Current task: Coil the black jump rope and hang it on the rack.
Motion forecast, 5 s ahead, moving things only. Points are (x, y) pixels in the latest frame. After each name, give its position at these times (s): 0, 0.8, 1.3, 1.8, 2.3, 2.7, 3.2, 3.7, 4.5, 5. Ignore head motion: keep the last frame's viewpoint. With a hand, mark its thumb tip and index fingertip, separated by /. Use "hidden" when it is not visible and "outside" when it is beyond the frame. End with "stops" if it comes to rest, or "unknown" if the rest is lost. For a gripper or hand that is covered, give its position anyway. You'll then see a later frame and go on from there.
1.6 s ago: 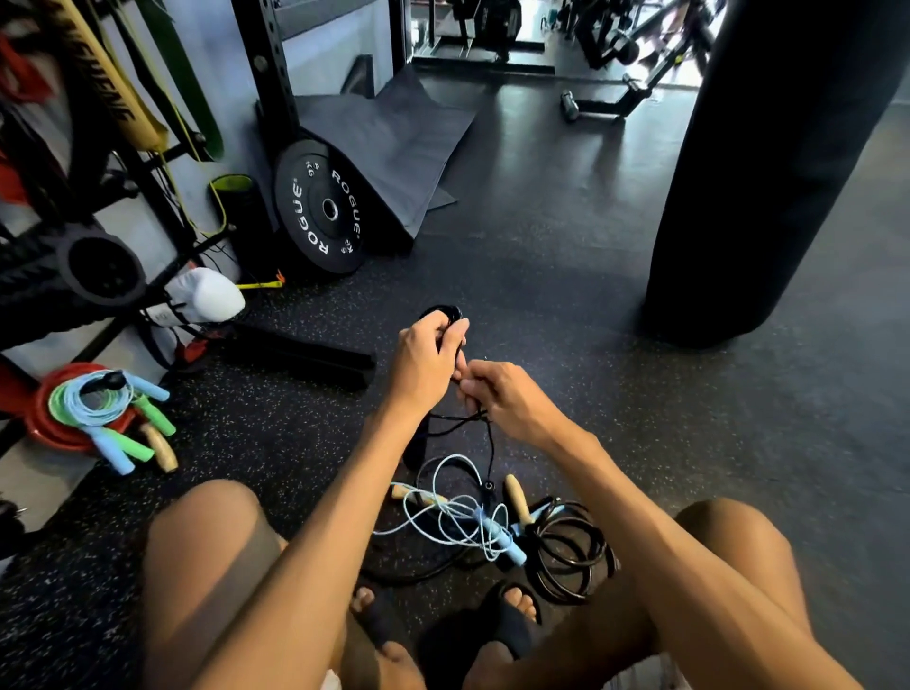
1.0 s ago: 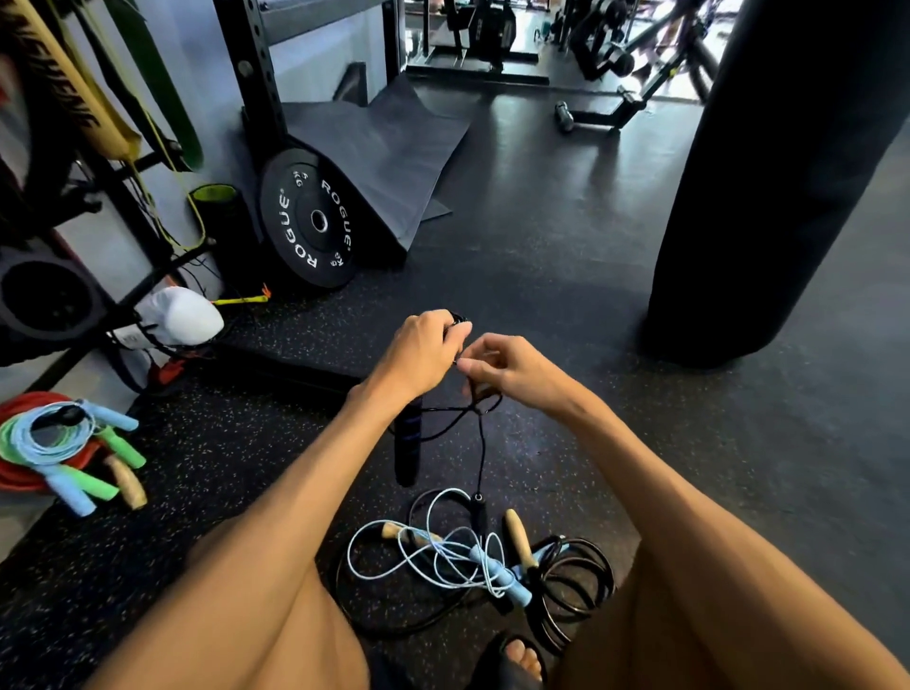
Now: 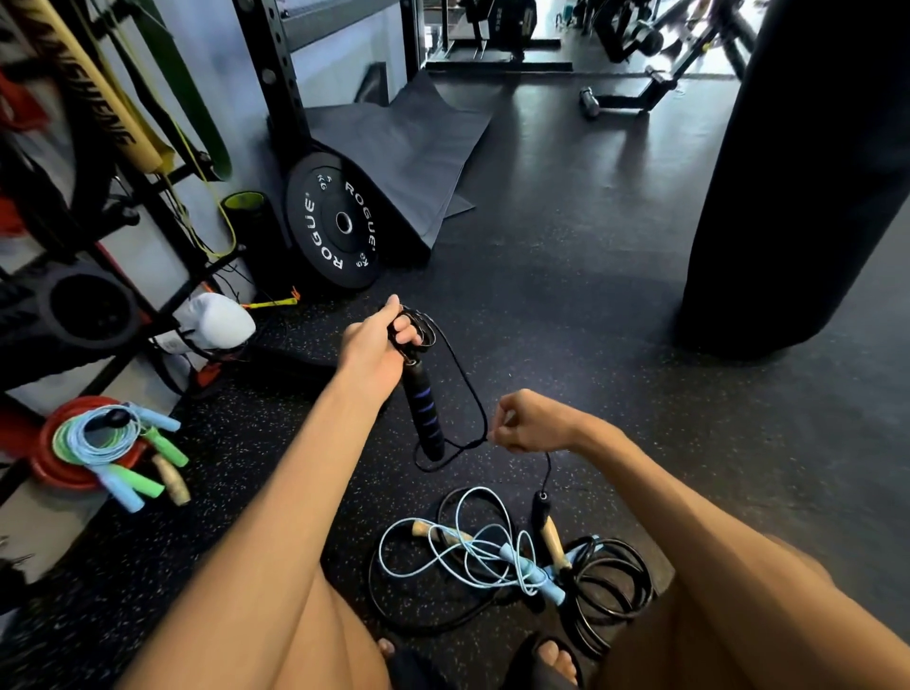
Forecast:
black jump rope with black and blue foam handles: (427, 377) (419, 328) (346, 370) (458, 398) (418, 358) (391, 346) (471, 389) (414, 352) (436, 413) (444, 358)
left hand: (399, 300)/(395, 313) (338, 309)/(310, 344) (343, 329)/(334, 353) (462, 347)/(449, 373) (391, 300)/(406, 305) (382, 314)/(389, 324) (460, 336)/(464, 370) (385, 302)/(405, 308) (447, 370)/(440, 409) (419, 310)/(434, 338)
right hand: (499, 433)/(502, 438) (606, 351)/(603, 353) (597, 390)/(597, 385) (492, 378)/(486, 361) (471, 426)/(478, 420) (469, 400)/(472, 409) (495, 353)/(502, 369) (503, 442)/(515, 453) (480, 366)/(471, 389) (472, 382)/(483, 399)

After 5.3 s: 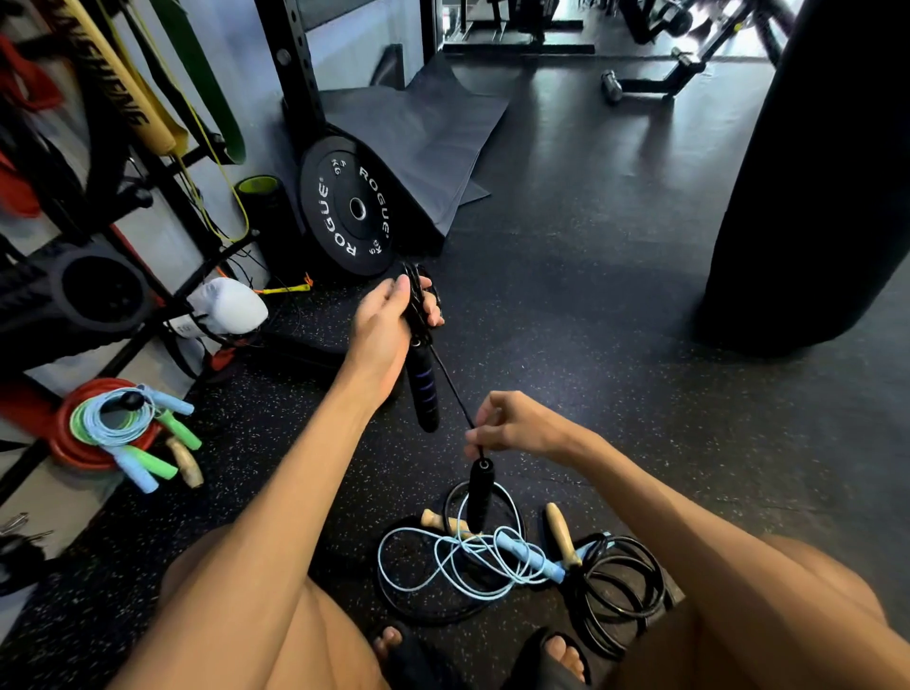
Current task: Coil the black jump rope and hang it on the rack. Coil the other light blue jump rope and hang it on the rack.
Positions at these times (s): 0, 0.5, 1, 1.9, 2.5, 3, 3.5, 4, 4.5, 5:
black jump rope with black and blue foam handles: (427, 349) (454, 375) (410, 388) (222, 424) (151, 413) (131, 422) (139, 432) stops
light blue jump rope: (473, 555) (473, 555) (473, 555) (473, 555) (473, 555) (473, 555) (473, 555) (473, 555) (449, 473) (436, 386)
left hand: (409, 281)/(431, 290) (455, 351)/(440, 382) (388, 342)/(386, 373) (187, 390)/(197, 397) (122, 397)/(123, 384) (98, 404)/(91, 398) (138, 444)/(113, 439) (332, 446)/(335, 455) (449, 537)/(435, 538) (422, 432)/(421, 438)
right hand: (469, 433)/(479, 427) (483, 364)/(485, 378) (408, 340)/(425, 340) (216, 387)/(221, 383) (156, 384)/(162, 378) (159, 400)/(144, 398) (209, 423)/(202, 425) (401, 449)/(404, 455) (456, 539)/(471, 528) (452, 455)/(468, 468)

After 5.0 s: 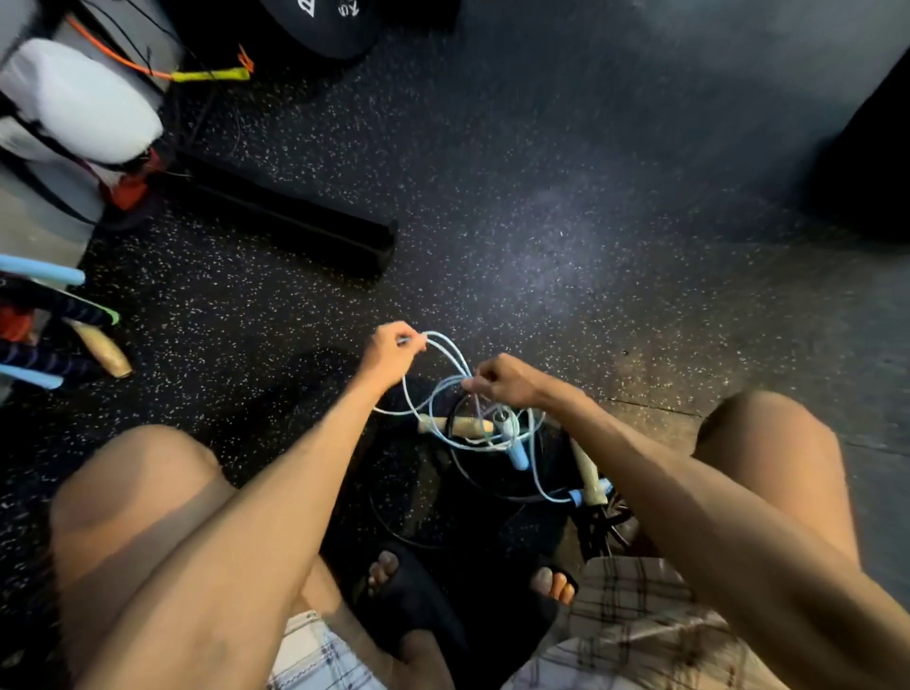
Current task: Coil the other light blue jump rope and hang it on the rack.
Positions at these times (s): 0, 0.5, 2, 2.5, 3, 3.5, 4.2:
light blue jump rope: (469, 398) (494, 330) (518, 384) (518, 342) (500, 299) (483, 263) (473, 303)
left hand: (421, 340)/(420, 347) (432, 302)/(415, 284) (461, 281)/(481, 282) (447, 252)/(461, 253) (441, 229)/(426, 212) (391, 225)/(384, 206) (468, 240)/(456, 285)
right hand: (463, 379)/(484, 401) (489, 254)/(482, 287) (489, 291)/(481, 277) (515, 239)/(523, 247) (541, 282)/(542, 295) (547, 199)/(547, 222) (528, 204)/(538, 231)

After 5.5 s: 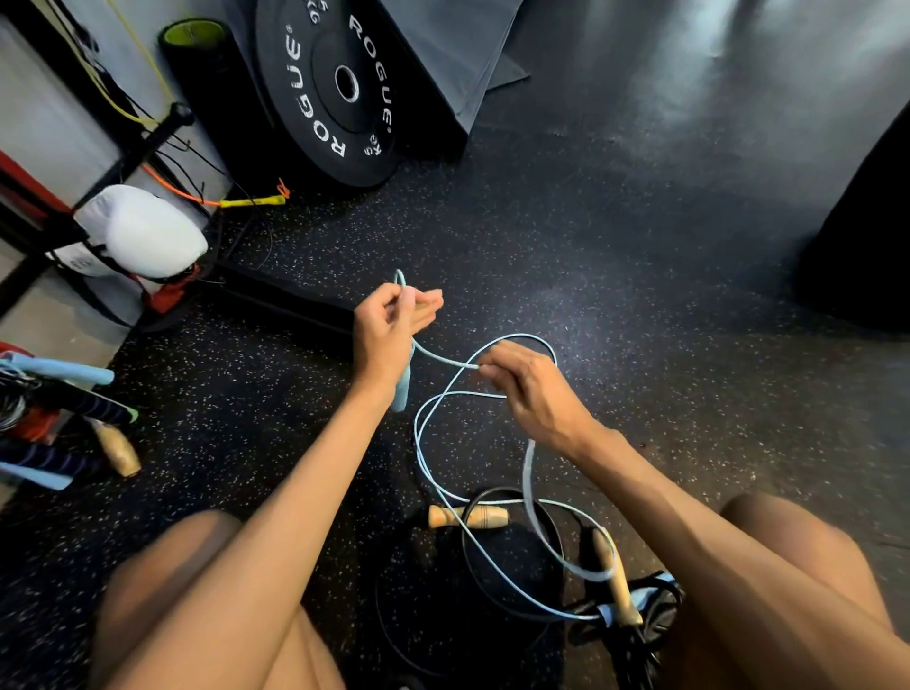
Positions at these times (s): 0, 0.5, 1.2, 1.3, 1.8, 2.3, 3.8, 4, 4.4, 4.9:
light blue jump rope: (444, 391) (478, 387) (438, 369) (432, 369) (442, 375) (490, 372) (549, 345) (506, 325) (507, 341) (557, 409)
left hand: (412, 294)/(427, 308) (491, 342)/(507, 370) (370, 279)/(389, 278) (362, 279)/(382, 279) (446, 319)/(457, 339) (491, 318)/(505, 345) (513, 233)/(545, 274) (439, 218)/(483, 236) (493, 223)/(516, 267) (585, 310)/(578, 383)
right hand: (487, 358)/(485, 377) (527, 316)/(532, 337) (492, 405)/(496, 407) (486, 399)/(495, 393) (512, 335)/(508, 348) (530, 333)/(530, 346) (603, 360)/(617, 368) (587, 406)/(605, 410) (556, 366)/(570, 408) (619, 244)/(612, 305)

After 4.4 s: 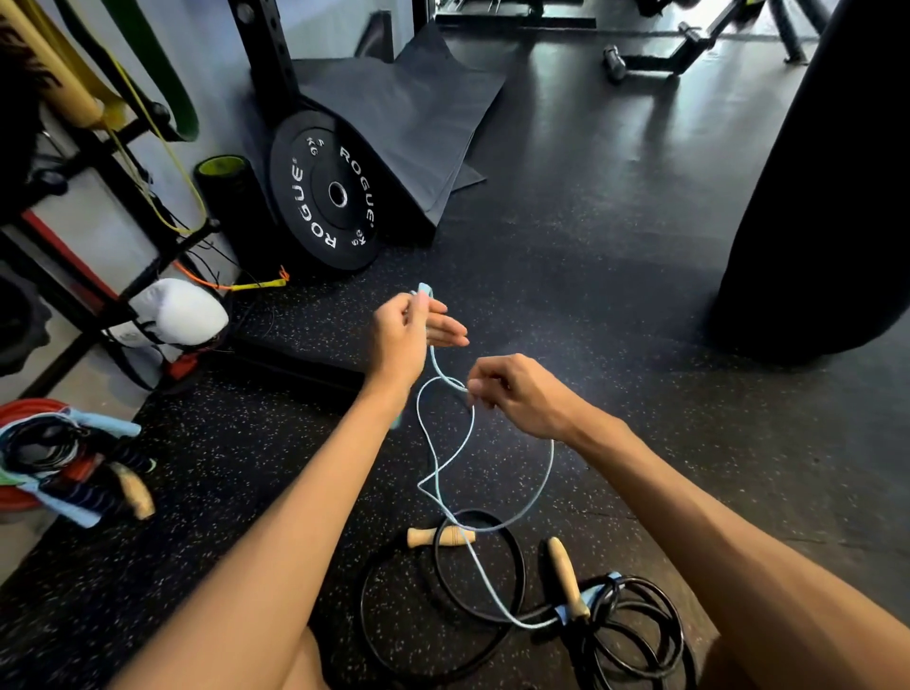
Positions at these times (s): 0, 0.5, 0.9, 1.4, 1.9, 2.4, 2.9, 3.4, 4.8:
light blue jump rope: (438, 363) (467, 400) (453, 351) (415, 371) (438, 406) (443, 356) (400, 331) (424, 359) (424, 336)
left hand: (426, 294)/(443, 319) (479, 340)/(473, 380) (422, 296)/(442, 303) (396, 297)/(415, 312) (461, 354)/(452, 398) (422, 292)/(429, 323) (347, 280)/(372, 287) (420, 298)/(426, 328) (415, 276)/(393, 319)
right hand: (470, 377)/(477, 401) (492, 302)/(496, 337) (490, 344)/(487, 389) (460, 390)/(466, 398) (472, 315)/(471, 346) (483, 326)/(486, 347) (509, 406)/(524, 398) (474, 372)/(480, 398) (510, 298)/(500, 320)

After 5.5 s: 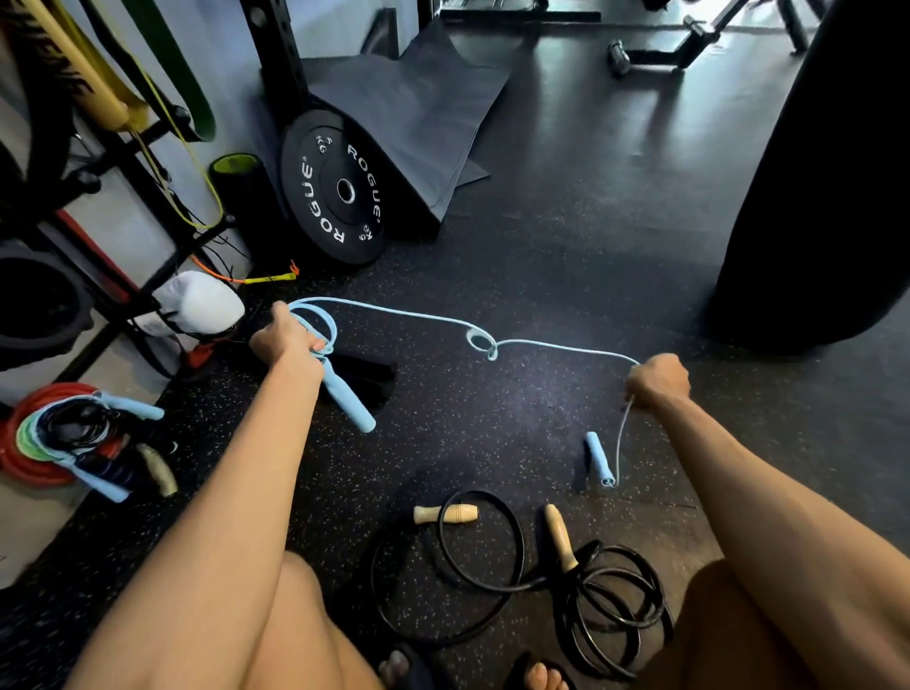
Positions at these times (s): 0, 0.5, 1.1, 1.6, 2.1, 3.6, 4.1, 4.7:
light blue jump rope: (334, 334) (327, 350) (319, 369) (425, 374) (442, 337) (458, 315) (429, 319) (477, 343)

